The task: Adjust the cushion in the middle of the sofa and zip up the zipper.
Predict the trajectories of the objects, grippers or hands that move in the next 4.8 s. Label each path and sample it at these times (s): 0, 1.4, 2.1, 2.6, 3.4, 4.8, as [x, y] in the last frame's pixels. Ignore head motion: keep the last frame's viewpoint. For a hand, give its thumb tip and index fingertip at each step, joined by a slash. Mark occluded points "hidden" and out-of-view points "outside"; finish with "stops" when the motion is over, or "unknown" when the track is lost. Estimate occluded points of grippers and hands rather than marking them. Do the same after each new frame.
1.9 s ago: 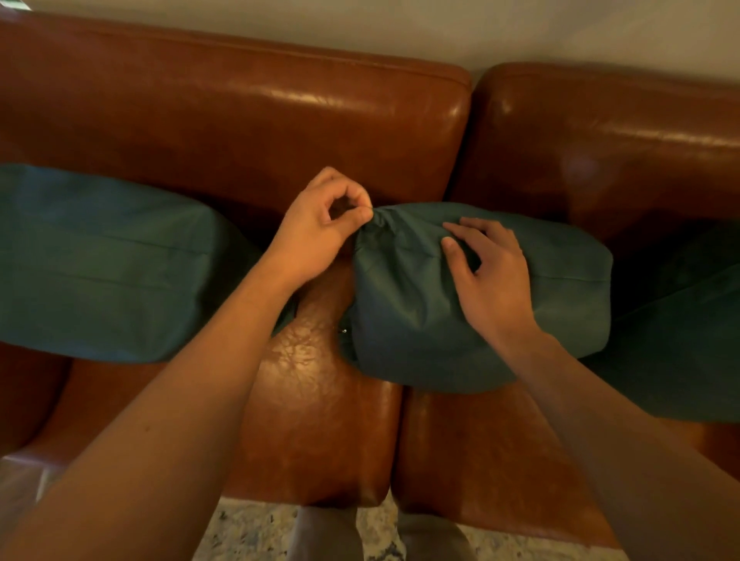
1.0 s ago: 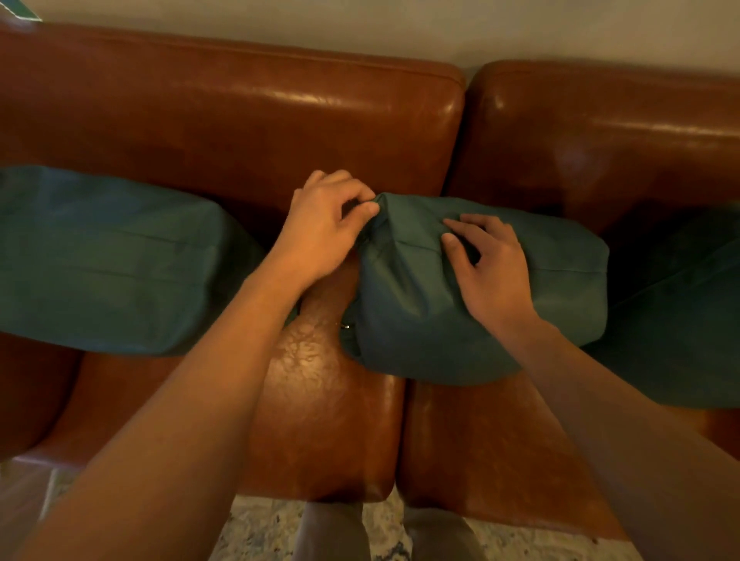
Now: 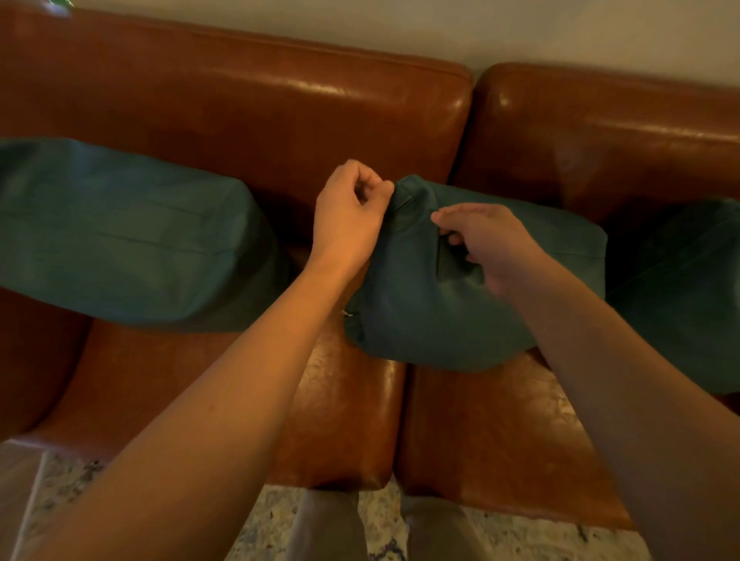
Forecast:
teal cushion: [468, 275] [471, 278] [468, 281] [496, 273] [497, 275] [506, 278]
left hand: [388, 182]/[384, 190] [417, 210]/[384, 221] [392, 217]/[377, 224] [507, 293]/[496, 292] [571, 279]/[576, 269] [570, 287]/[582, 268]
right hand: [432, 214]/[430, 220] [427, 227]/[418, 228] [411, 193]/[404, 176] [631, 271]/[627, 258] [576, 302]/[576, 298] [582, 280]/[577, 281]

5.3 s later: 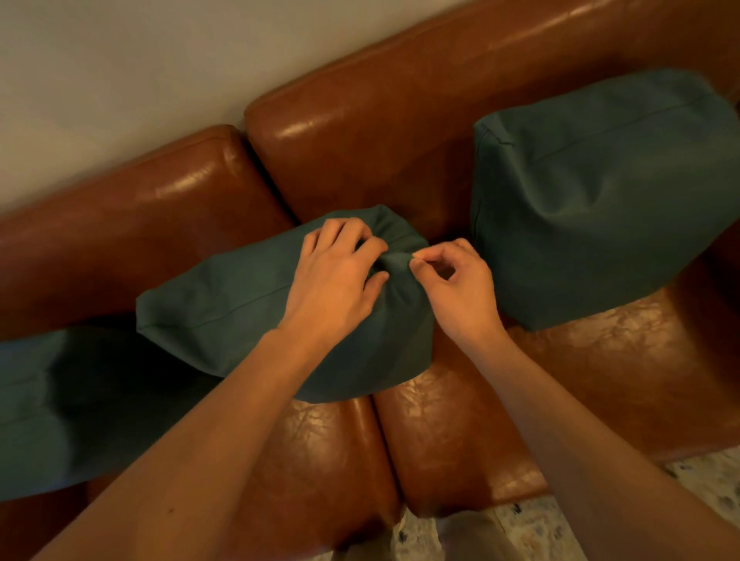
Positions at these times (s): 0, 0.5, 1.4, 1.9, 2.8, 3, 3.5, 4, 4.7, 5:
teal cushion: [310, 305] [308, 308] [304, 314] [302, 316] [300, 336] [300, 336] [299, 336] [303, 339] stops
left hand: [384, 275]/[379, 247] [384, 240]/[387, 223] [379, 259]/[381, 247] [358, 238]/[364, 235] [356, 276]/[366, 270] [356, 277]/[363, 269] [361, 276]/[366, 267] [369, 283]/[374, 273] [392, 247]/[396, 241] [392, 248]/[393, 245]
right hand: [415, 256]/[411, 259] [393, 248]/[395, 252] [397, 261]/[396, 268] [402, 253]/[410, 258] [381, 278]/[377, 284] [382, 280]/[378, 287] [405, 256]/[409, 264] [403, 261]/[413, 271] [411, 272]/[426, 257] [409, 271]/[424, 263]

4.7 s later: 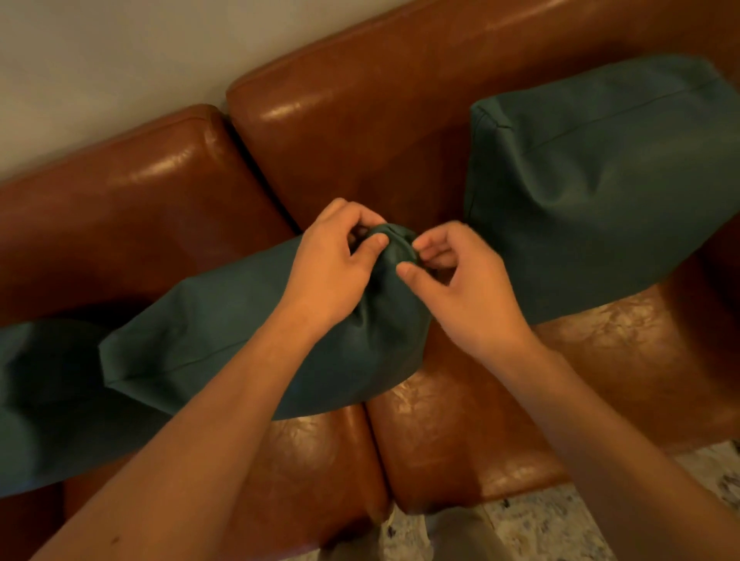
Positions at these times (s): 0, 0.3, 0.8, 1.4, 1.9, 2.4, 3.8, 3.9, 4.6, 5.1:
teal cushion: [283, 330] [287, 334] [282, 333] [290, 334] [291, 340] [296, 335] [240, 355] [244, 354] [313, 353] [307, 386]
left hand: [381, 236]/[385, 230] [381, 237]/[383, 233] [377, 232]/[395, 213] [390, 236]/[404, 231] [398, 233]/[392, 247] [389, 226]/[415, 216] [353, 305]/[312, 250] [330, 309]/[301, 258] [139, 336]/[168, 330] [174, 383]/[152, 377]
right hand: [401, 263]/[417, 247] [399, 261]/[415, 253] [414, 252]/[421, 258] [421, 257]/[428, 244] [415, 266]/[420, 257] [434, 248]/[437, 242] [330, 249]/[351, 299] [383, 245]/[358, 266] [489, 356]/[486, 379] [402, 349]/[411, 377]

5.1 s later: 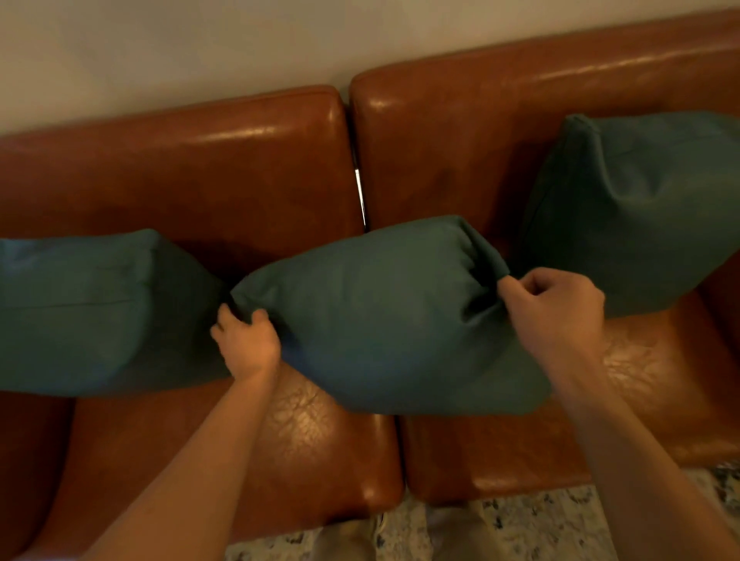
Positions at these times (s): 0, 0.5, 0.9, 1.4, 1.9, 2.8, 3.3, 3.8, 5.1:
teal cushion: [399, 318] [426, 289] [388, 269] [393, 266] [407, 258] [405, 271] [409, 274] [400, 278] [402, 279]
left hand: [261, 310]/[235, 305] [399, 246]/[387, 249] [329, 234]/[333, 258] [324, 276]/[321, 273] [291, 264]/[303, 261] [285, 241]/[289, 236] [293, 239]/[296, 236] [302, 260]/[300, 254] [292, 262]/[294, 263]
right hand: [508, 280]/[512, 305] [431, 209]/[436, 231] [503, 231]/[500, 235] [468, 203]/[475, 194] [338, 231]/[342, 217] [349, 246]/[349, 236] [351, 244]/[349, 235] [352, 247]/[351, 239] [347, 250]/[348, 239]

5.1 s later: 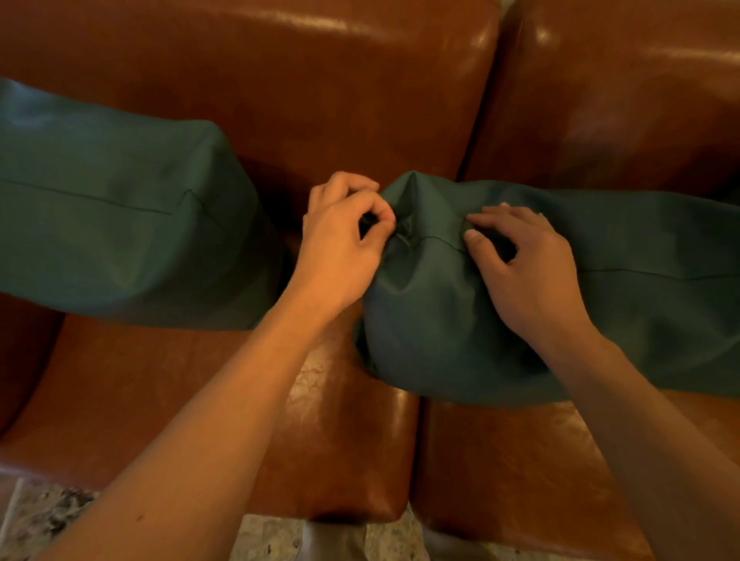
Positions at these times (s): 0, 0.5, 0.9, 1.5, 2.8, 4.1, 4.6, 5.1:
teal cushion: [541, 289] [533, 289] [515, 291] [507, 291] [527, 272] [522, 264] [510, 257] [506, 255]
left hand: [388, 221]/[390, 224] [354, 183]/[359, 183] [350, 185]/[340, 169] [350, 204]/[339, 218] [524, 223]/[496, 182] [433, 186]/[424, 150] [367, 241]/[385, 246] [376, 337]/[377, 339]
right hand: [473, 227]/[470, 212] [463, 211]/[463, 195] [349, 165]/[368, 175] [384, 116]/[389, 148] [555, 216]/[558, 186] [517, 179]/[526, 130] [488, 205]/[505, 162] [504, 200]/[520, 151]

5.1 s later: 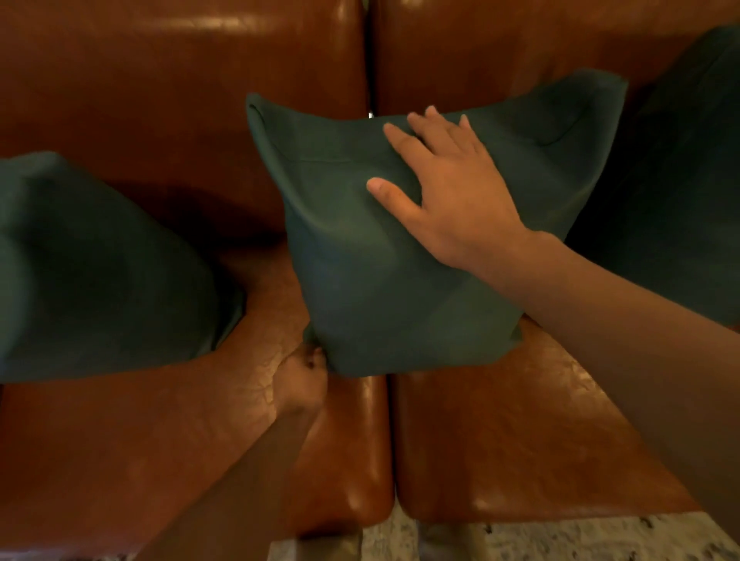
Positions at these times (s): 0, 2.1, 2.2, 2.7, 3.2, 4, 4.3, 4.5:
teal cushion: [423, 231] [409, 231] [431, 224] [416, 229] [412, 227] [408, 216] [410, 230] [406, 235]
left hand: [316, 341]/[320, 343] [513, 202]/[481, 155] [513, 203]/[481, 156] [513, 202]/[482, 154] [471, 173]/[442, 131] [379, 373]/[379, 378] [327, 361]/[328, 371] [383, 263]/[387, 233]
right hand: [375, 176]/[390, 122] [504, 330]/[531, 319] [517, 296]/[535, 290] [536, 263]/[501, 271] [550, 220]/[535, 200] [441, 364]/[440, 369] [479, 361]/[477, 373] [423, 269]/[408, 228]

